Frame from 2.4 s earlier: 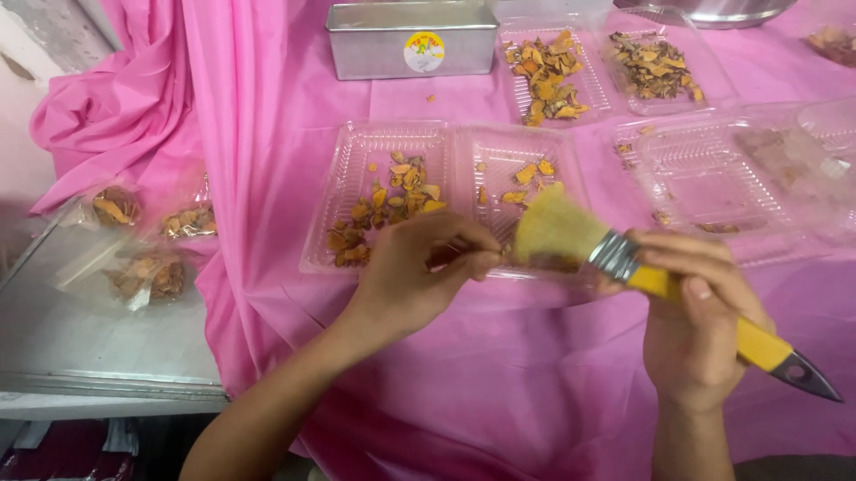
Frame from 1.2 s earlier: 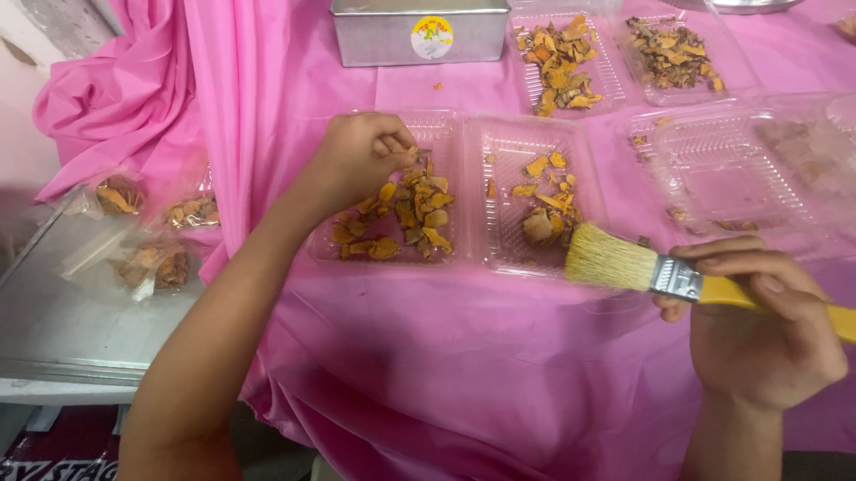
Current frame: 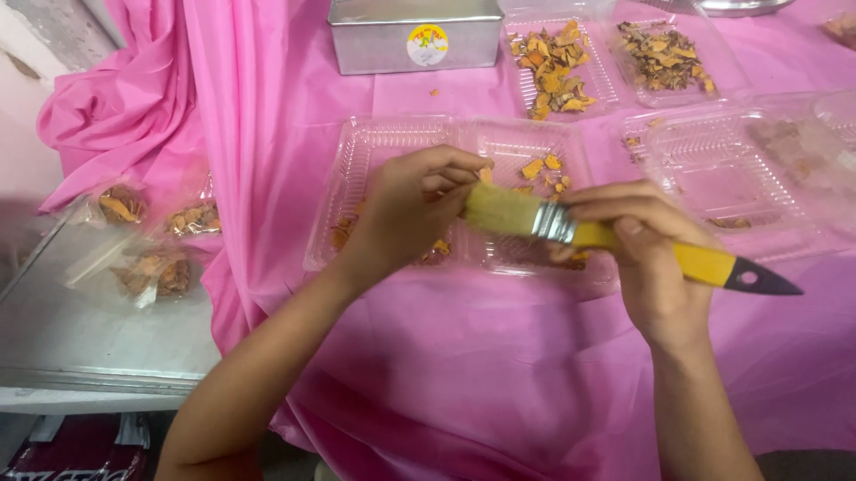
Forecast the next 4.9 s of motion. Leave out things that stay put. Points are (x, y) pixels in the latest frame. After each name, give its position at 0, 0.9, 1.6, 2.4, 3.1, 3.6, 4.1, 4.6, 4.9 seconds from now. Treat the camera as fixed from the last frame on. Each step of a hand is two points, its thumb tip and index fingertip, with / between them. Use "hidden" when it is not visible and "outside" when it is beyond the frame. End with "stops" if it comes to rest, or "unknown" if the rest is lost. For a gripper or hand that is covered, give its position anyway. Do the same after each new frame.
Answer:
yellow-handled paintbrush: (618, 238) (707, 232) (623, 253) (725, 237) (623, 235) (648, 239) (704, 263) (643, 246) (607, 240)
dried turmeric slice: hidden (426, 174) (476, 203) hidden hidden hidden hidden hidden hidden
dried turmeric slice: hidden hidden hidden hidden (488, 195) (513, 210) hidden hidden hidden
dried turmeric slice: hidden hidden hidden hidden hidden hidden hidden (438, 176) (471, 196)
left hand: (467, 188)/(484, 172) (405, 182)/(421, 186) (459, 213)/(475, 168) (450, 163)/(465, 162) (475, 197)/(484, 199) (496, 207)/(501, 205) (447, 164)/(448, 166) (429, 182)/(432, 180) (457, 200)/(465, 199)
right hand: (620, 224)/(578, 222) (714, 215)/(683, 214) (617, 233)/(578, 236) (744, 229)/(699, 218) (628, 226)/(586, 221) (672, 220)/(632, 208) (737, 256)/(686, 240) (650, 233)/(611, 227) (612, 216)/(567, 218)

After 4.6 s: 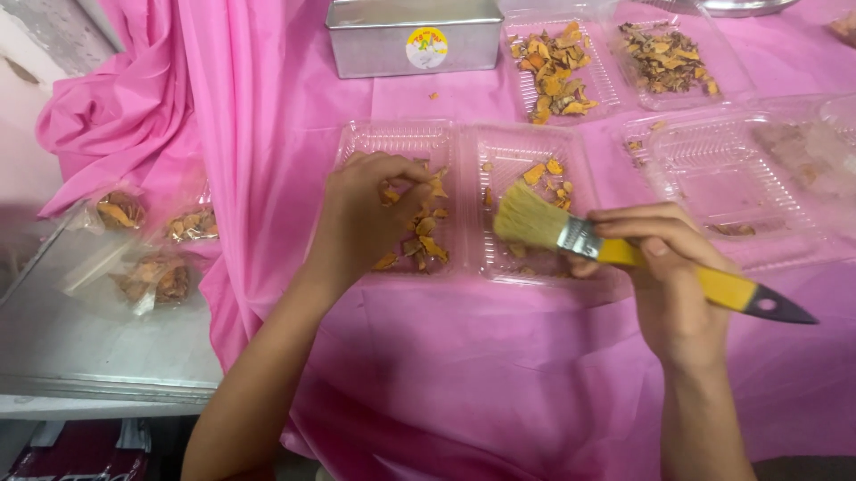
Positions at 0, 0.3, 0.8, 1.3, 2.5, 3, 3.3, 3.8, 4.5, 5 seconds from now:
yellow-handled paintbrush: (642, 257) (605, 251) (621, 267) (687, 266) (606, 262) (643, 247) (655, 271) (701, 261) (655, 242) (537, 243)
dried turmeric slice: (435, 183) (468, 205) (491, 240) hidden hidden hidden hidden hidden hidden hidden
dried turmeric slice: hidden hidden hidden hidden (472, 209) (494, 208) (527, 195) hidden hidden hidden
dried turmeric slice: hidden hidden hidden hidden hidden hidden hidden hidden (411, 202) (427, 185)
left hand: (427, 190)/(429, 187) (454, 209)/(462, 207) (481, 236)/(488, 238) (440, 180)/(455, 175) (463, 215)/(462, 217) (483, 219)/(488, 221) (512, 200)/(515, 206) (360, 211)/(376, 194) (401, 198)/(407, 193) (411, 204)/(417, 187)
right hand: (649, 243)/(610, 237) (609, 228)/(564, 229) (637, 250)/(597, 250) (703, 256)/(658, 251) (604, 238)/(566, 239) (648, 244)/(609, 246) (668, 252)/(626, 255) (717, 252)/(678, 249) (642, 224)/(607, 225) (539, 219)/(508, 219)

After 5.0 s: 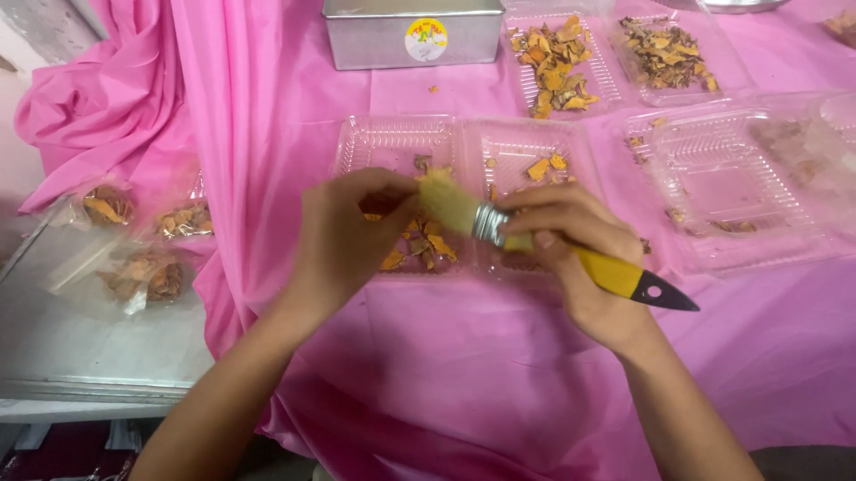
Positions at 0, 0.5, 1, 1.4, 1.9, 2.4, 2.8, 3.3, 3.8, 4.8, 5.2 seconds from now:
yellow-handled paintbrush: (548, 244) (595, 245) (628, 224) (623, 244) (634, 259) (662, 240) (665, 257) (761, 240) (743, 247) (589, 257) (605, 266)
dried turmeric slice: (431, 183) (456, 201) (473, 207) (488, 195) (499, 209) (505, 220) (518, 208) hidden hidden hidden hidden
left hand: (414, 202)/(421, 185) (443, 202)/(450, 193) (463, 189)/(474, 188) (471, 192)/(482, 180) (482, 200)/(494, 194) (491, 210)/(503, 203) (504, 195)/(520, 191) (460, 173)/(470, 187) (423, 231)/(440, 228) (449, 220)/(459, 193) (451, 218)/(466, 193)
right hand: (552, 220)/(517, 220) (585, 228)/(549, 236) (637, 220)/(600, 219) (643, 222)/(601, 223) (652, 238)/(606, 240) (679, 230)/(634, 218) (696, 242)/(642, 242) (788, 235)/(734, 214) (771, 243)/(717, 226) (601, 237)/(556, 237) (612, 240)/(569, 238)

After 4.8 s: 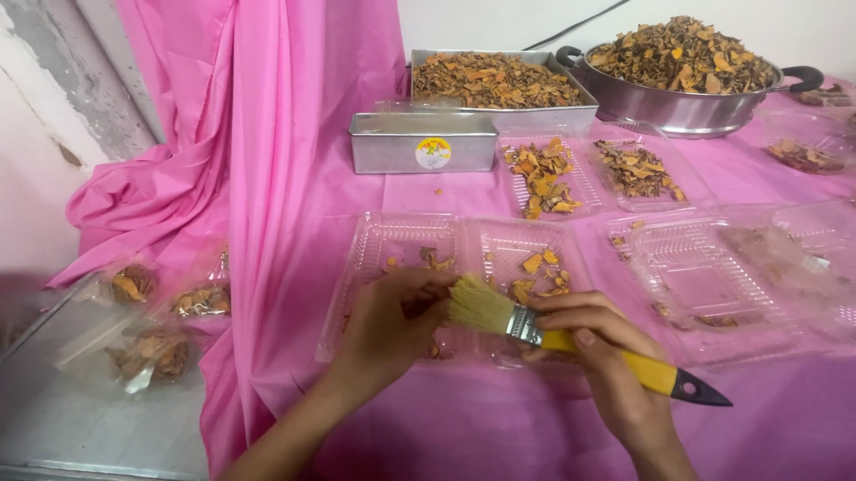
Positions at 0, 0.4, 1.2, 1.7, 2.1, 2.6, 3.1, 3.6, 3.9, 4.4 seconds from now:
yellow-handled paintbrush: (578, 343) (592, 352) (635, 333) (745, 352) (653, 346) (536, 331) (540, 325) (681, 314) (678, 330) (584, 337)
dried turmeric slice: (455, 289) (461, 293) (498, 284) hidden hidden hidden hidden hidden hidden hidden
dried turmeric slice: hidden hidden hidden hidden (412, 298) (428, 273) (428, 274) hidden hidden hidden
left hand: (450, 306)/(460, 282) (452, 304)/(466, 282) (486, 292)/(498, 275) (410, 283)/(421, 276) (400, 294)/(406, 307) (414, 283)/(422, 263) (421, 289)/(418, 264) (506, 285)/(516, 272) (414, 338)/(422, 328) (399, 299)/(408, 295)
right hand: (586, 325)/(547, 324) (596, 328)/(558, 325) (649, 336)/(610, 327) (769, 347)/(726, 328) (661, 335)/(623, 331) (536, 321)/(507, 320) (545, 324)/(517, 323) (701, 318)/(674, 299) (695, 328)/(666, 311) (587, 328)/(560, 322)

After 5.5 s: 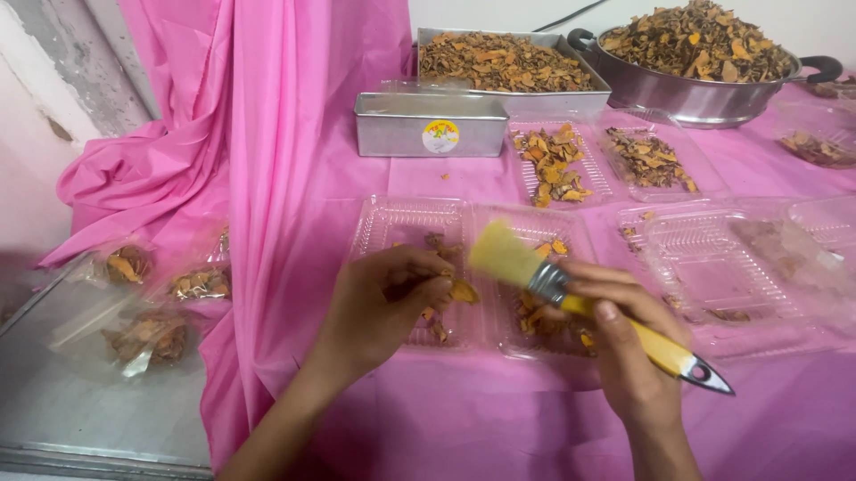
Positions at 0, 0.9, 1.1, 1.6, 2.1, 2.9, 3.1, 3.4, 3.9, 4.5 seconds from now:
yellow-handled paintbrush: (591, 309) (722, 321) (761, 334) (694, 327) (586, 305) (584, 306) (585, 312) (598, 295) (699, 320) (637, 321)
dried turmeric slice: (461, 290) (547, 266) hidden hidden hidden hidden hidden hidden hidden hidden
dried turmeric slice: hidden hidden hidden hidden (428, 268) (452, 268) (463, 267) (466, 268) hidden hidden
left hand: (443, 287)/(448, 278) (539, 258)/(531, 251) (472, 237)/(506, 225) (417, 290)/(434, 277) (429, 258)/(432, 271) (443, 261)/(453, 267) (457, 261)/(463, 270) (463, 259)/(469, 273) (544, 215)/(555, 216) (378, 290)/(393, 290)
right hand: (602, 310)/(574, 297) (729, 308)/(706, 293) (784, 326)/(751, 312) (698, 317)/(671, 308) (581, 288)/(550, 294) (572, 298)/(554, 287) (585, 303)/(570, 292) (592, 310)/(572, 298) (703, 324)/(681, 304) (634, 320)/(612, 309)

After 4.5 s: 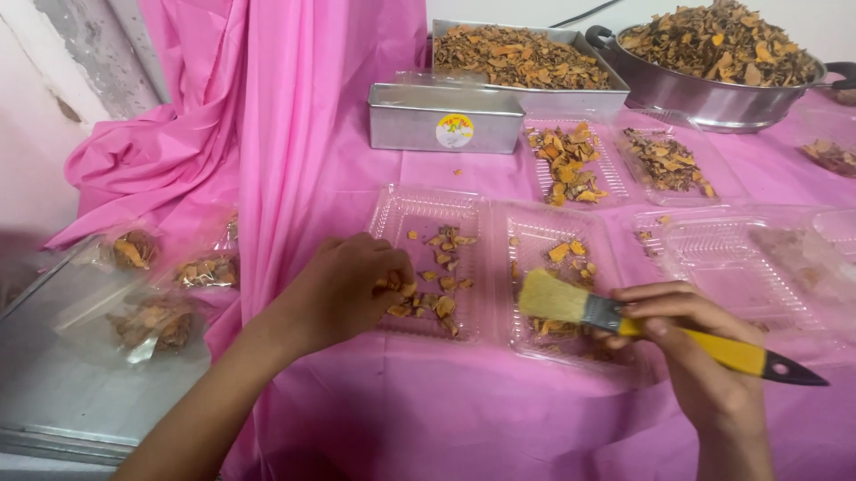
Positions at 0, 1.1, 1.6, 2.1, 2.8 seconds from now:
yellow-handled paintbrush: (658, 330) (585, 335) (585, 348) (617, 333) (666, 347)
dried turmeric slice: (403, 286) (456, 260) (463, 273) (480, 269) (521, 248)
left hand: (389, 287)/(404, 288) (441, 273)/(454, 256) (454, 279)/(462, 266) (467, 281)/(477, 277) (510, 254)/(509, 277)
right hand: (655, 330)/(631, 316) (583, 333)/(556, 324) (581, 334)/(554, 332) (616, 337)/(586, 321) (667, 335)/(631, 324)

